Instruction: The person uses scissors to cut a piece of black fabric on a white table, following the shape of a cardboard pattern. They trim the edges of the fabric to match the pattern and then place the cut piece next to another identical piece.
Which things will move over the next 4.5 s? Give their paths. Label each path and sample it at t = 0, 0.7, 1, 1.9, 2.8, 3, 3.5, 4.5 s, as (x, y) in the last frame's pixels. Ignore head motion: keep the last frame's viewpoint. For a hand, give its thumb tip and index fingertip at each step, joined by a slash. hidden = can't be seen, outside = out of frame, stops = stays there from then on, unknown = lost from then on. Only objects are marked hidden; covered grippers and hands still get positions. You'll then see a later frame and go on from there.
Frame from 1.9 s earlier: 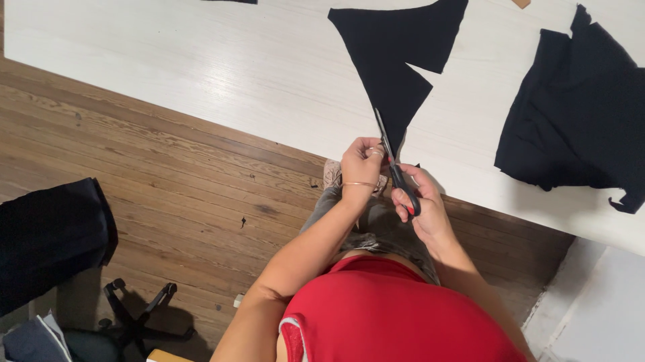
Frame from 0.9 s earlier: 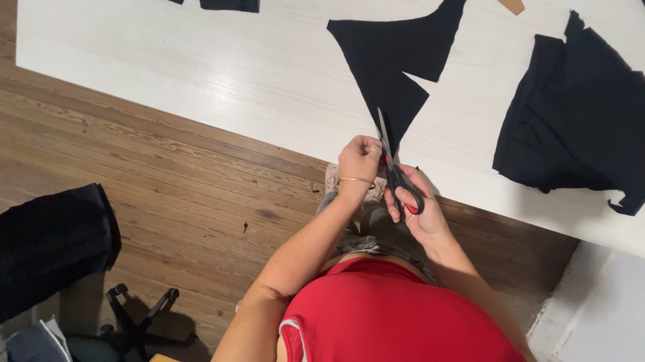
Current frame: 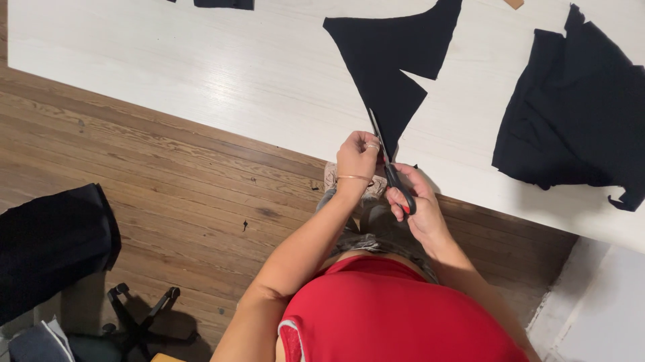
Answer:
scissors with black and red handles: (388, 165) (390, 158) (389, 158) (388, 151) (518, 169) (520, 182) (529, 187) (426, 222)
left hand: (375, 144)/(377, 144) (374, 148)/(378, 147) (375, 149)/(378, 148) (377, 152)/(381, 151) (368, 162)/(371, 129) (357, 170)/(332, 132) (434, 231)/(456, 203) (346, 184)/(373, 171)
right hand: (389, 187)/(392, 167) (395, 176)/(392, 158) (392, 179)/(393, 160) (395, 172)/(392, 154) (498, 203)/(518, 180) (499, 213)/(521, 193) (508, 216)/(529, 194) (445, 257)/(431, 223)

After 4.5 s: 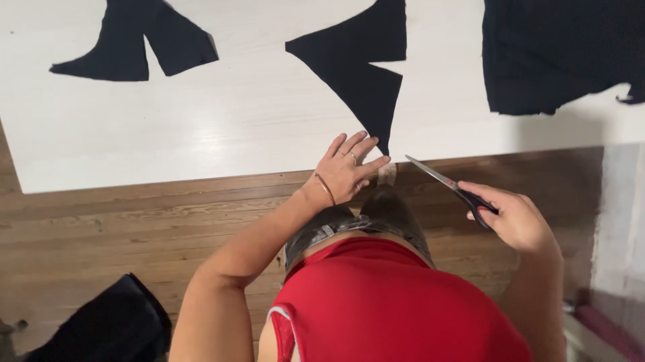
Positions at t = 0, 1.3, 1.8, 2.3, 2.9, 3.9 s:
scissors with black and red handles: (456, 187) (393, 178) (395, 176) (397, 176) (396, 173) (403, 170)
left hand: (365, 181)/(386, 158) (340, 150)/(348, 140) (333, 133)/(358, 135) (322, 138)/(371, 134) (324, 139)/(374, 134) (371, 151)/(374, 146)
right hand: (488, 213)/(461, 185) (397, 208)/(398, 181) (400, 206)/(399, 180) (406, 203)/(400, 178) (404, 197)/(401, 175) (412, 200)/(409, 176)

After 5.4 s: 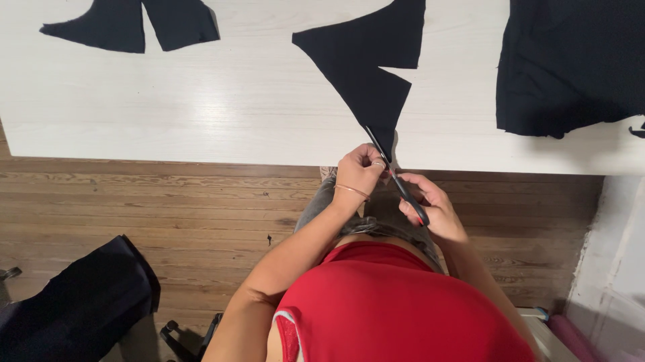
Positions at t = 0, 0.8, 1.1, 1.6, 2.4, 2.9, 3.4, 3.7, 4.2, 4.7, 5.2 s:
scissors with black and red handles: (393, 175) (389, 176) (387, 172) (384, 172) (384, 164) (385, 169) (381, 163) (379, 162) (380, 168) (376, 159) (377, 157)
black triangular fabric piece with a notch: (364, 64) (363, 66) (363, 67) (363, 70) (363, 69) (364, 73) stops
left hand: (382, 165)/(384, 164) (373, 153)/(373, 155) (370, 155)/(374, 157) (374, 159)/(376, 160) (373, 160)/(376, 161) (366, 146)/(368, 148) stops
right hand: (399, 205)/(398, 179) (395, 204)/(394, 179) (394, 199)/(391, 174) (394, 199)/(392, 174) (393, 184)/(390, 163) (392, 195)/(391, 170) (389, 185)/(386, 162) (388, 187)/(385, 165) (389, 194)/(387, 171) (386, 183)/(384, 161) (386, 179)/(383, 156)

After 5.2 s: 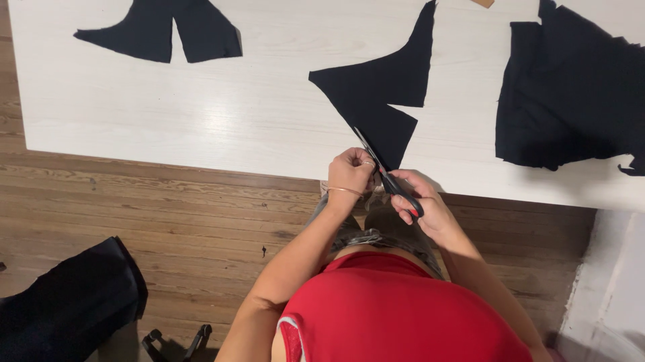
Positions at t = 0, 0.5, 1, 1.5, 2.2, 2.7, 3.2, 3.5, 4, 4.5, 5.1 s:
scissors with black and red handles: (385, 174) (386, 175) (387, 174) (387, 176) (458, 222) (483, 200) (473, 176) (440, 128) (428, 120) (428, 120) (438, 117)
black triangular fabric piece with a notch: (374, 101) (373, 101) (373, 100) (373, 100) (370, 101) (372, 96) (356, 66) (355, 55) stops
black triangular fabric piece with a notch: (166, 19) (166, 19) (166, 19) (166, 19) (166, 19) (166, 19) (166, 19) (166, 19) (131, 37) (163, 49) (203, 58)
left hand: (371, 165)/(373, 168) (368, 165)/(371, 166) (369, 165)/(371, 168) (369, 166)/(372, 167) (307, 192)/(311, 174) (386, 106)/(351, 74) (356, 90)/(362, 38) (280, 28)/outside (190, 76)/(165, 38) (202, 44)/(190, 9) (177, 98)/(188, 83)
right hand: (390, 197)/(388, 174) (401, 190)/(387, 176) (400, 187)/(388, 172) (395, 193)/(390, 174) (471, 245)/(454, 215) (496, 224)/(486, 198) (466, 203)/(478, 178) (435, 156)/(451, 147) (258, 97)/(239, 83) (268, 105)/(260, 107) (452, 130)/(447, 110)

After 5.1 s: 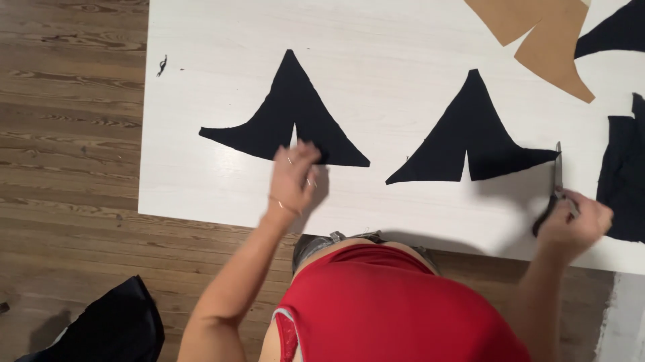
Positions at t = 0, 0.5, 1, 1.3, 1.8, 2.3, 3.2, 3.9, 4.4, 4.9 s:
scissors with black and red handles: (557, 194) (556, 198) (512, 233) (419, 220) (418, 220) (413, 206) (418, 209) (412, 213) (414, 216) (420, 221)
black triangular fabric piece with a notch: (290, 113) (290, 113) (290, 113) (290, 113) (303, 121) (315, 125) (320, 127) (321, 132) (324, 136) (330, 139)
left hand: (313, 170)/(319, 155) (361, 205)/(362, 167) (330, 209)/(344, 209) (338, 209)/(346, 204) (363, 184)/(367, 181) (381, 183)/(383, 188) (394, 186)/(392, 188) (392, 195)/(391, 197) (392, 200)/(389, 200) (400, 203)/(396, 206)
right hand: (572, 206)/(567, 188) (542, 224)/(563, 205) (521, 264)/(518, 270) (429, 244)/(420, 218) (435, 245)/(423, 220) (430, 228)/(417, 204) (430, 235)/(423, 210) (418, 241)/(415, 212) (419, 245)/(418, 214) (431, 245)/(422, 221)

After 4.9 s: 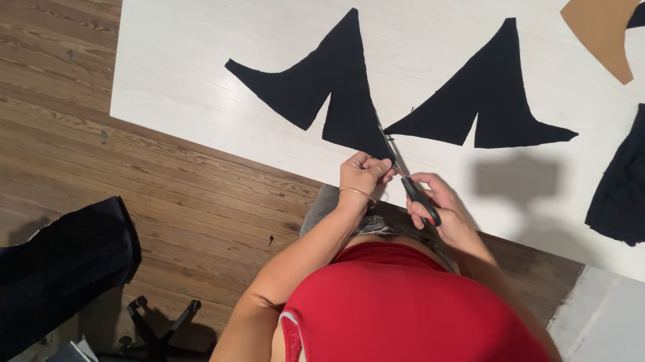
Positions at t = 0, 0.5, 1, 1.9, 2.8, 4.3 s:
scissors with black and red handles: (405, 178) (402, 170) (396, 170) (390, 168) (386, 168) (414, 175)
black triangular fabric piece with a notch: (332, 80) (335, 84) (335, 87) (335, 88) (339, 92) (304, 72)
left hand: (389, 160)/(385, 162) (393, 164)/(385, 166) (390, 169)/(381, 171) (380, 176)/(376, 177) (375, 183)/(372, 183) (358, 169)/(357, 116)
right hand: (411, 204)/(408, 179) (403, 199)/(405, 176) (392, 196)/(398, 171) (383, 197)/(394, 174) (380, 197)/(393, 171) (411, 208)/(421, 180)

